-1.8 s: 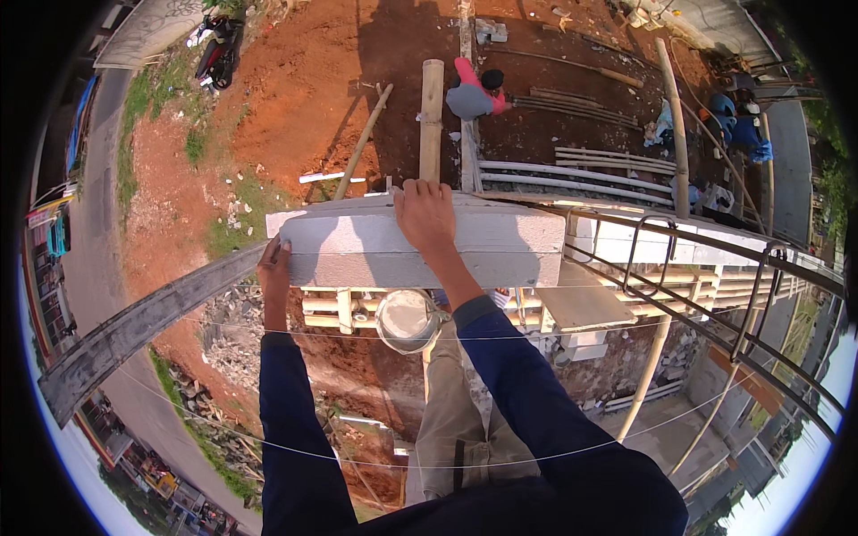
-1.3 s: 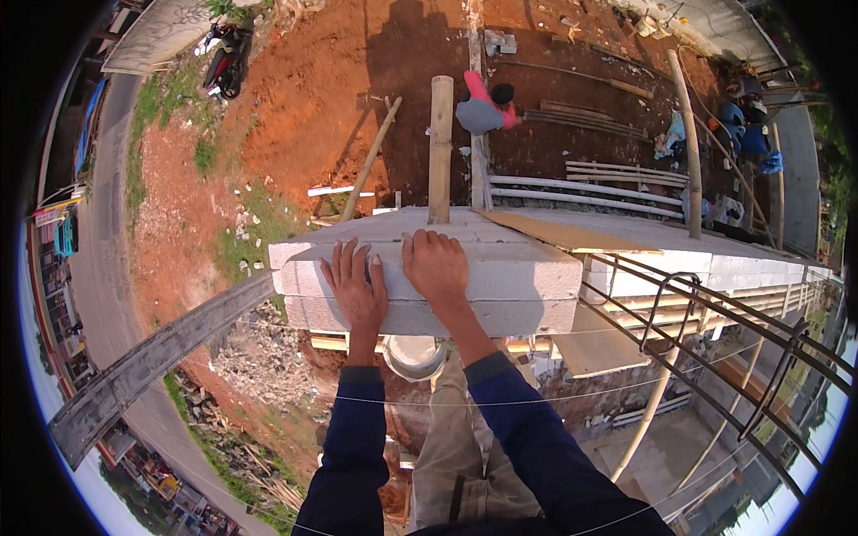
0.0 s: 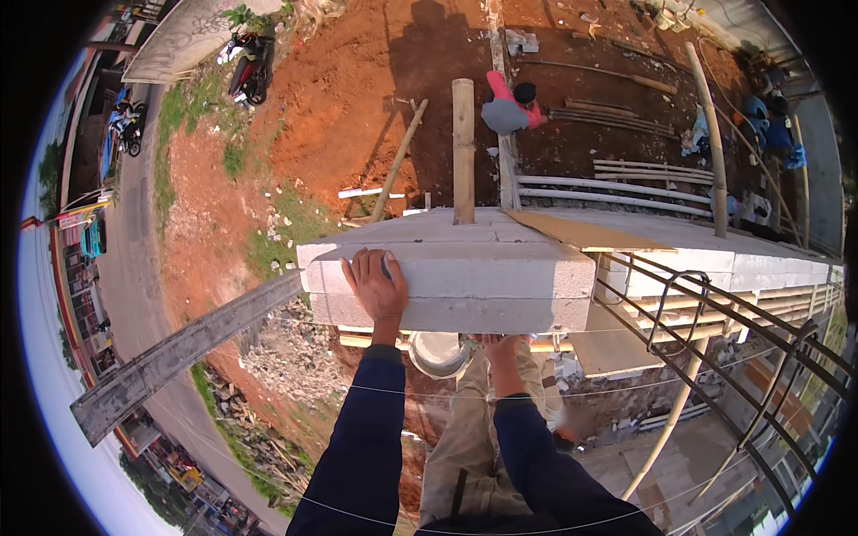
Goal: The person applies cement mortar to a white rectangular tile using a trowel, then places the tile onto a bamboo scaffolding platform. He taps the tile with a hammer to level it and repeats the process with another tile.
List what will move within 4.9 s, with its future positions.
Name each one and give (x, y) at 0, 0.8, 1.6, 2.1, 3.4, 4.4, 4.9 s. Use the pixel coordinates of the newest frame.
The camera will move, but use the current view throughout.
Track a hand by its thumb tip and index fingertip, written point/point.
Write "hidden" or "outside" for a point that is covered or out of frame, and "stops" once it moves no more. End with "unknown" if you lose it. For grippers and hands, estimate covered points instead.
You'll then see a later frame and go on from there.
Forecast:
white rectangular concrete block: (449, 284) (457, 282) (490, 274) (452, 269) stops
left hand: (389, 256)/(384, 253) (387, 256)/(387, 251) (409, 235)/(398, 225) (410, 309)/(399, 281) (467, 354)/(470, 335) (459, 343)/(455, 328) (530, 352)/(527, 349)
right hand: (496, 313)/(494, 308) (520, 273)/(517, 270) (554, 399)/(557, 397) (543, 417)/(543, 414) (550, 512)/(551, 519) (539, 486)/(530, 502) (564, 463)/(555, 463)

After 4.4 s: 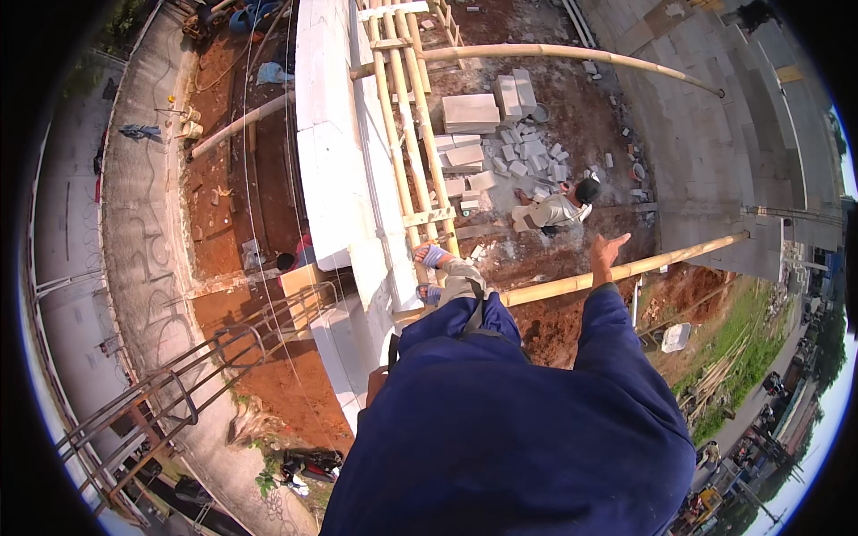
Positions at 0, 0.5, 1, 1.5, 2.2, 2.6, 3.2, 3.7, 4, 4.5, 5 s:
left hand: (393, 370)/(391, 367) (423, 298)/(424, 298) (482, 356)/(487, 357) (487, 321)/(491, 320) (443, 341)/(446, 338) (484, 342)/(489, 341) (468, 377)/(470, 379) (439, 351)/(441, 354) (416, 388)/(414, 380) (400, 364)/(401, 371) (428, 331)/(426, 328)
right hand: (595, 235)/(625, 236) (554, 221)/(559, 229) (474, 172)/(478, 170) (437, 186)/(431, 181) (497, 211)/(488, 205) (489, 225)/(481, 220) (499, 246)/(497, 244) (523, 244)/(528, 242) (518, 302)/(517, 301) (534, 300)/(534, 300) (538, 255)/(539, 258)

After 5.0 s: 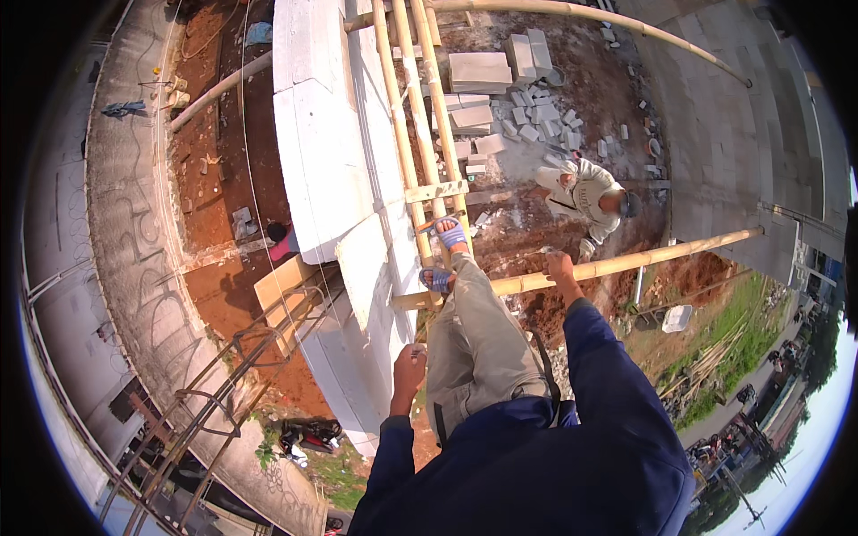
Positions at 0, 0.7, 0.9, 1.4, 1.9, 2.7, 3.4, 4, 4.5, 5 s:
claw hammer with orange and black handle: hidden hidden hidden (415, 331) (453, 333) (421, 363) (363, 339) (355, 362) (365, 420) (365, 417)
left hand: (424, 351)/(421, 346) (449, 359)/(422, 352) (461, 320)/(452, 313) (415, 319)/(418, 314) (412, 375)/(413, 370) (385, 380)/(346, 391) unknown
right hand: (546, 253)/(545, 256) (510, 232)/(518, 229) (492, 257)/(498, 247) (428, 349)/(418, 333) (463, 336)/(468, 323) (441, 370)/(451, 367) (386, 348)/(382, 336) (379, 368)/(379, 356) (376, 417)/(362, 406) (378, 415)/(367, 403)

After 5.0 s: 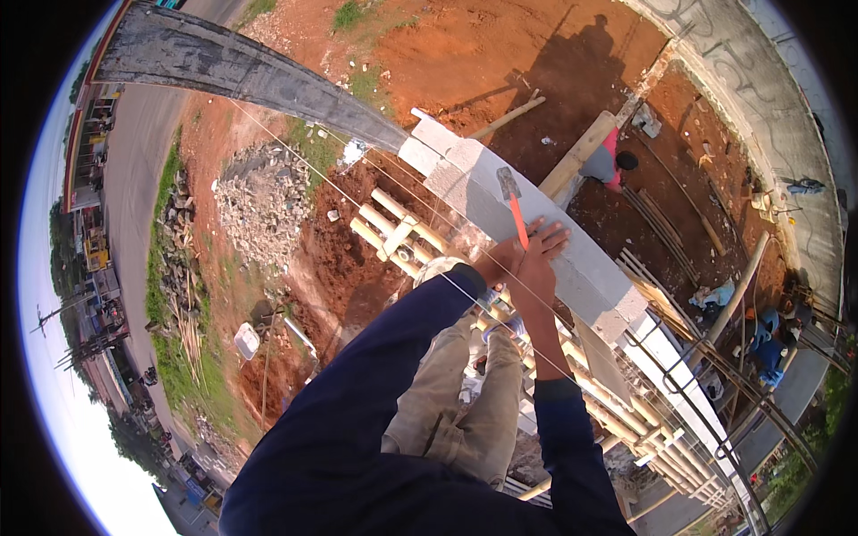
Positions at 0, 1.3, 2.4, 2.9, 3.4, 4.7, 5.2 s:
claw hammer with orange and black handle: (517, 217) (576, 326) (518, 309) (516, 309) hidden (484, 246) (550, 348)
left hand: (541, 264)/(565, 239) (523, 277)/(557, 238) (519, 267)/(554, 232) (530, 271)/(564, 237) (564, 257)/(582, 240) (579, 251)/(589, 241) (565, 260)/(582, 243)
right hand: (512, 247)/(529, 241) (556, 338)/(569, 336) (536, 316)/(531, 319) (531, 297)/(532, 302) (483, 320)/(493, 317) (494, 274)/(504, 265) (546, 373)/(551, 376)

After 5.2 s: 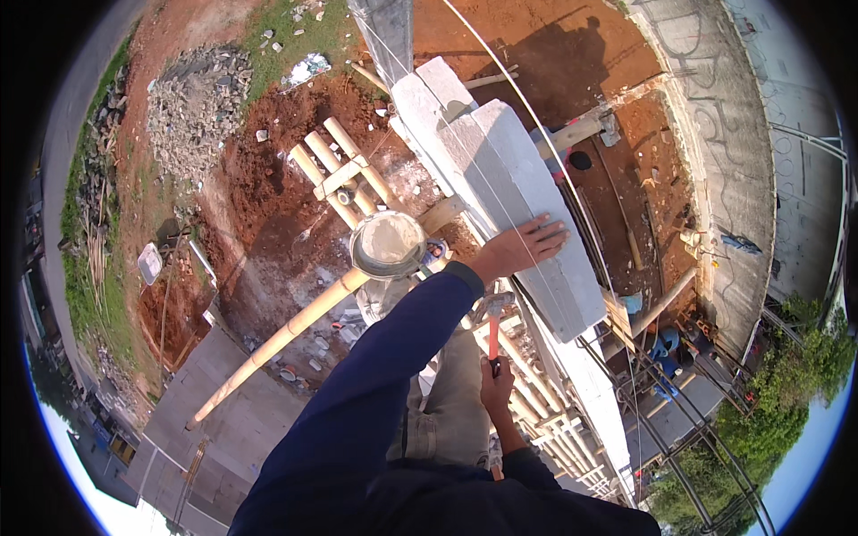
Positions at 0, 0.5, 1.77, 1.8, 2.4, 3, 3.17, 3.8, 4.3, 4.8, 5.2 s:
claw hammer with orange and black handle: (493, 332) (543, 300) (549, 298) (551, 294) (526, 200) (549, 271) (532, 291) (396, 214) (348, 177) (353, 183) (353, 183)
pointed trowel with green handle: hidden hidden hidden hidden hidden hidden hidden (430, 269) (430, 269) (428, 265) (405, 249)
left hand: (539, 254)/(562, 243) (517, 254)/(547, 237) (511, 262)/(542, 244) (512, 260)/(543, 242) (522, 253)/(548, 235) (517, 269)/(539, 250) (476, 308)/(484, 288) (429, 353)/(406, 352) (410, 338)/(391, 334) (412, 346)/(396, 344) (417, 352)/(401, 352)
right hand: (487, 357)/(490, 361) (520, 320)/(506, 329) (521, 308)/(503, 309) (523, 305)/(505, 303) (519, 232)/(517, 228) (525, 286)/(516, 307) (507, 308)/(506, 330) (410, 235)/(419, 229) (370, 185)/(374, 176) (430, 279)/(439, 266) (416, 270)/(427, 268)

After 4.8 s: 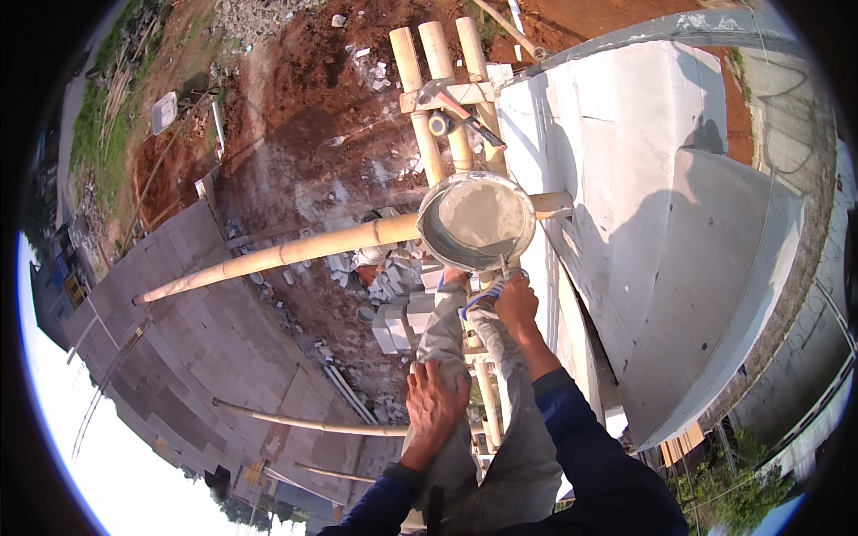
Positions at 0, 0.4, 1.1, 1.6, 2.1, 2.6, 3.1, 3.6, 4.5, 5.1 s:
pointed trowel with green handle: (505, 265) (494, 236) (498, 234) (667, 123) (667, 124) (500, 253) (493, 235) (523, 219) (699, 116) (683, 81)
left hand: (459, 380)/(436, 367) (459, 387)/(436, 376) (453, 377)/(436, 369) (448, 368)/(431, 362) (448, 368)/(431, 362) (447, 376)/(431, 371) (450, 377)/(434, 372) (447, 369)/(432, 363) stops
right hand: (498, 282)/(516, 272) (496, 271)/(509, 272) (491, 276)/(493, 268) (631, 139)/(637, 147) (626, 150)/(638, 154) (492, 262)/(503, 259) (484, 260)/(494, 267) (505, 257)/(503, 261) (638, 85)/(642, 104) (629, 73)/(631, 89)

